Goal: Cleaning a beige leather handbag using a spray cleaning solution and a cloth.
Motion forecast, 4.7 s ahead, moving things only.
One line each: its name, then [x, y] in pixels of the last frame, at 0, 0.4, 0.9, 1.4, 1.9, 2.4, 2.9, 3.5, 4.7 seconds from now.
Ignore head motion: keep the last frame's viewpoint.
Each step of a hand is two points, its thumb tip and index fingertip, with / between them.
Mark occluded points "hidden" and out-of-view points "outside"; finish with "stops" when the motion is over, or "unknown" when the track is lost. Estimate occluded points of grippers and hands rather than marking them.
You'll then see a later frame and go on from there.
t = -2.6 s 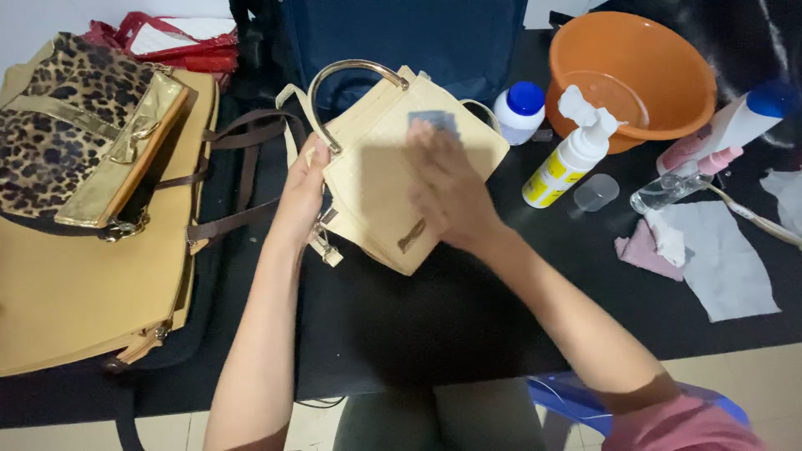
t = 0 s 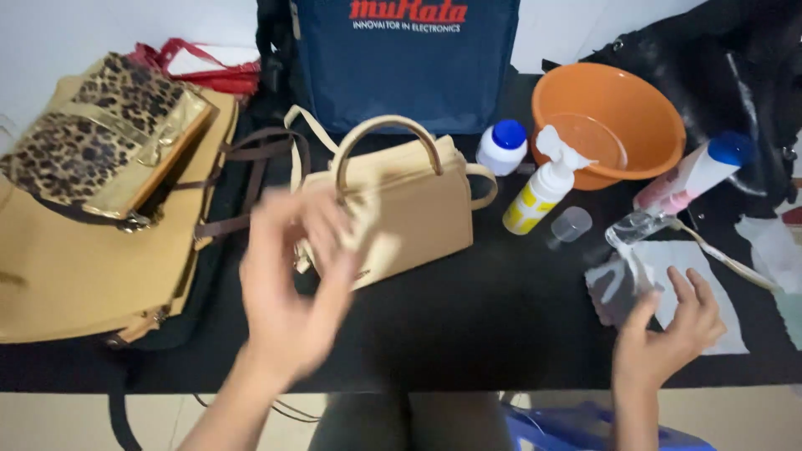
small beige leather handbag: [403, 215] [386, 220] [356, 240] [329, 262] [358, 255] [375, 268] [362, 253] [381, 180] [395, 240]
left hand: [352, 261]/[333, 227] [375, 139]/[394, 136] [356, 89]/[342, 70] [158, 49]/[250, 58] [316, 59]/[388, 125] [418, 99]/[430, 158] [335, 188]/[349, 186] [319, 303]/[358, 284] [180, 304]/[188, 281]
right hand: [655, 290]/[668, 272] [560, 277]/[561, 252] [533, 293]/[530, 264] [430, 284]/[413, 259] [402, 291]/[391, 287] [428, 275]/[432, 242] [363, 204]/[335, 128] [421, 41]/[415, 74] [565, 218]/[597, 192]

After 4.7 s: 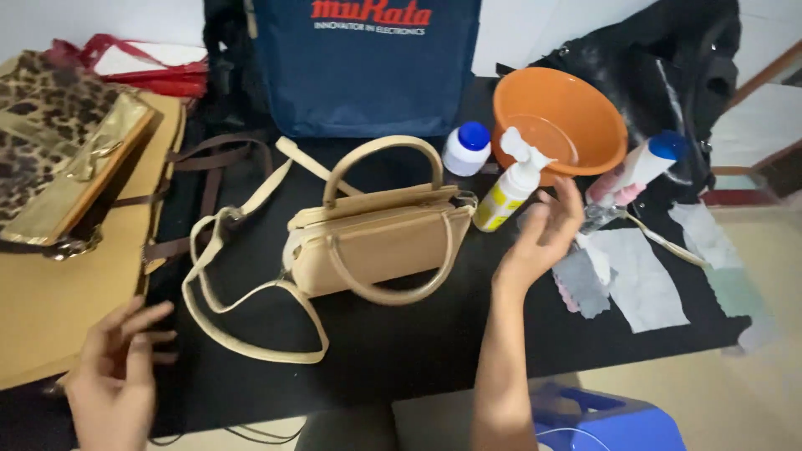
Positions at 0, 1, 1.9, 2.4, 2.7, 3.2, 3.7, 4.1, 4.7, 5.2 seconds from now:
small beige leather handbag: [376, 241] [389, 235] [369, 200] [360, 198] [361, 203] [356, 202] [365, 206] stops
clear spray bottle with pink nozzle: [601, 213] [645, 232] [428, 214] [386, 215] [385, 220] [414, 198] [439, 172] [458, 153] [451, 159] [440, 175]
left hand: [137, 330]/[144, 303] [347, 277]/[359, 169] [327, 134]/[339, 161] [292, 153]/[321, 138] [291, 156]/[322, 142] [285, 157]/[318, 143] [294, 160]/[326, 147] [295, 160]/[331, 152] [295, 157]/[326, 146] [292, 156]/[327, 144]
right hand: [541, 209]/[566, 183] [681, 227]/[664, 171] [418, 232]/[407, 158] [382, 222]/[349, 169] [372, 222]/[346, 170] [404, 208]/[376, 150] [429, 183]/[409, 138] [447, 167]/[433, 113] [436, 176]/[426, 113] [423, 183]/[409, 138]

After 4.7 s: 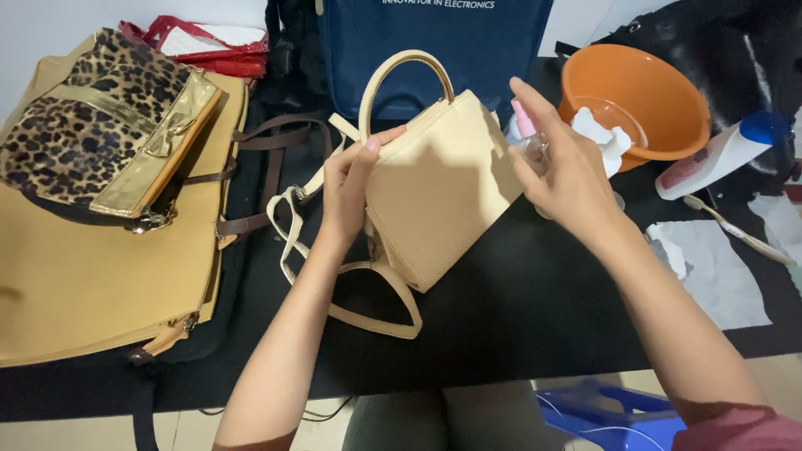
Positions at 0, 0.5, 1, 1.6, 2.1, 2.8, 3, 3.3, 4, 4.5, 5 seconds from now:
small beige leather handbag: [439, 189] [438, 190] [434, 190] [435, 188] [437, 188] [459, 196] stops
clear spray bottle with pink nozzle: [530, 140] [516, 158] [486, 176] [458, 217] [468, 234] [752, 202] [693, 190] [673, 188] stops
small crumpled white wipe: [670, 252] [670, 252] [670, 252] [670, 252] [670, 252] [670, 252] [670, 252] [670, 252] [670, 252] [715, 265] [635, 254]
left hand: [374, 136]/[401, 125] [374, 133]/[404, 123] [371, 134]/[402, 122] [370, 133]/[400, 122] [368, 132]/[400, 121] [400, 154]/[423, 148] [407, 153]/[428, 149] [404, 150]/[419, 143] [404, 150]/[420, 143] [407, 149]/[424, 144] [411, 144]/[420, 161]
right hand: [514, 158]/[514, 88] [499, 166]/[492, 116] [470, 189]/[460, 144] [439, 211]/[427, 176] [454, 236]/[435, 204] [764, 186]/outside [699, 179]/[786, 153] [680, 181]/[746, 144] [724, 267]/[710, 259] [692, 244]/[699, 253] [649, 241]/[653, 208]

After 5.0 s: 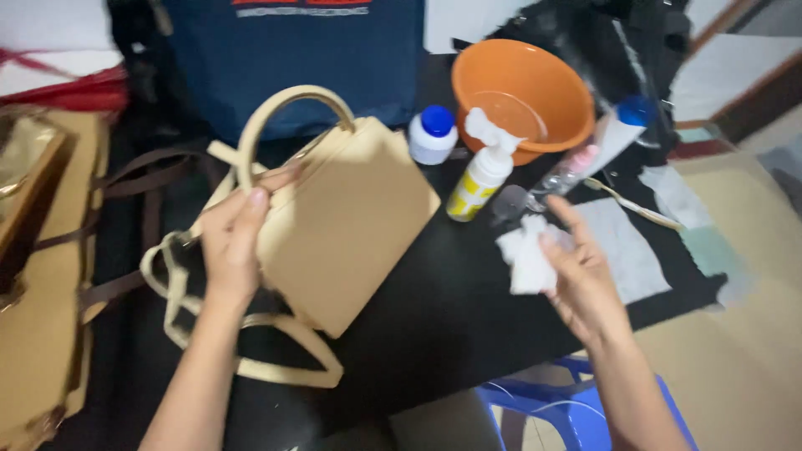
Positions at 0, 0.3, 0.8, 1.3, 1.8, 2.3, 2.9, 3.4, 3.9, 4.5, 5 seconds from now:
small crumpled white wipe: [531, 256] [425, 184] [290, 235] [305, 288] [323, 293] [294, 266] [310, 263] [298, 273] [269, 248] [282, 229] [333, 299]
left hand: [269, 182]/[290, 195] [252, 180]/[292, 173] [244, 175]/[284, 160] [236, 171]/[280, 159] [233, 171]/[277, 160] [259, 170]/[290, 164] [263, 173]/[297, 171] [261, 174]/[296, 171] [254, 169]/[286, 168] [254, 169]/[289, 169] [260, 170]/[292, 170]
right hand: [541, 242]/[545, 205] [452, 202]/[446, 195] [281, 312]/[258, 248] [307, 368]/[288, 294] [330, 364]/[307, 302] [295, 336]/[274, 279] [314, 322]/[290, 269] [302, 344]/[277, 283] [271, 326]/[245, 259] [286, 299]/[259, 238] [344, 342]/[320, 307]

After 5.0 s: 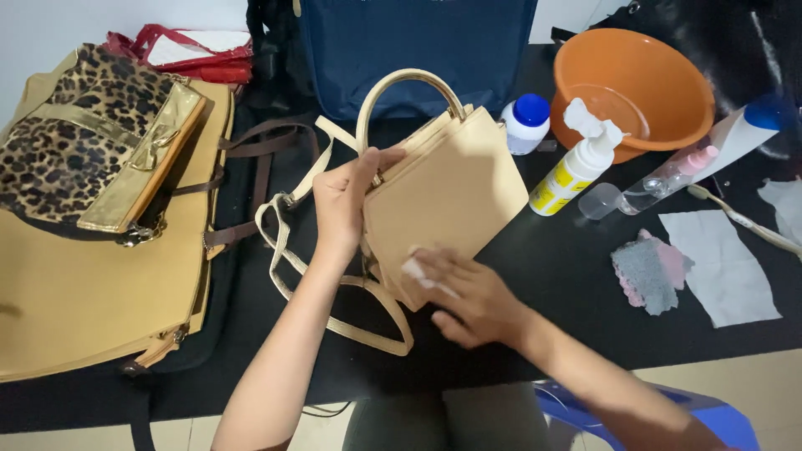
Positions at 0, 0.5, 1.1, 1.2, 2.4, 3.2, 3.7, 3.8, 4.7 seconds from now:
small crumpled white wipe: [421, 273] [428, 198] [469, 137] [447, 173] [483, 138] [464, 156] [497, 134] [468, 140] [392, 203]
right hand: [428, 315]/[408, 280] [416, 265]/[406, 202] [449, 195]/[448, 147] [436, 231]/[432, 175] [465, 183]/[459, 137] [449, 207]/[445, 159] [465, 187]/[472, 133] [439, 200]/[445, 146] [401, 267]/[382, 211]

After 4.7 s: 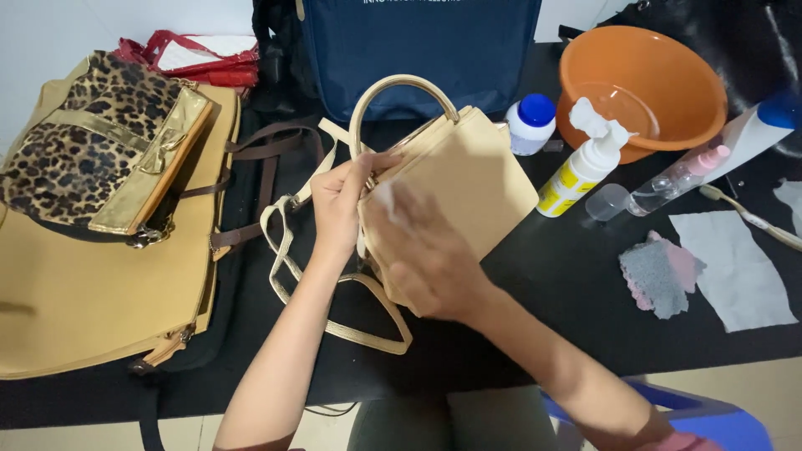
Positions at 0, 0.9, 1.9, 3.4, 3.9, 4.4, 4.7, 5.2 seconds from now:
small beige leather handbag: [445, 200] [449, 203] [460, 218] [458, 226] [459, 216] [454, 217] [453, 211] [451, 219]
small crumpled white wipe: [387, 200] [385, 245] [403, 294] [517, 156] [400, 252] [499, 137] [384, 233] [507, 140]
left hand: [369, 153]/[394, 157] [378, 153]/[404, 159] [395, 167]/[425, 172] [395, 164]/[418, 167] [387, 157]/[411, 162] [381, 156]/[408, 161] [373, 154]/[402, 160] [381, 158]/[405, 160]
right hand: [396, 265]/[376, 208] [381, 332]/[369, 250] [395, 362]/[389, 296] [491, 212]/[493, 157] [388, 328]/[382, 252] [481, 196]/[473, 146] [385, 297]/[368, 235] [493, 191]/[479, 145]

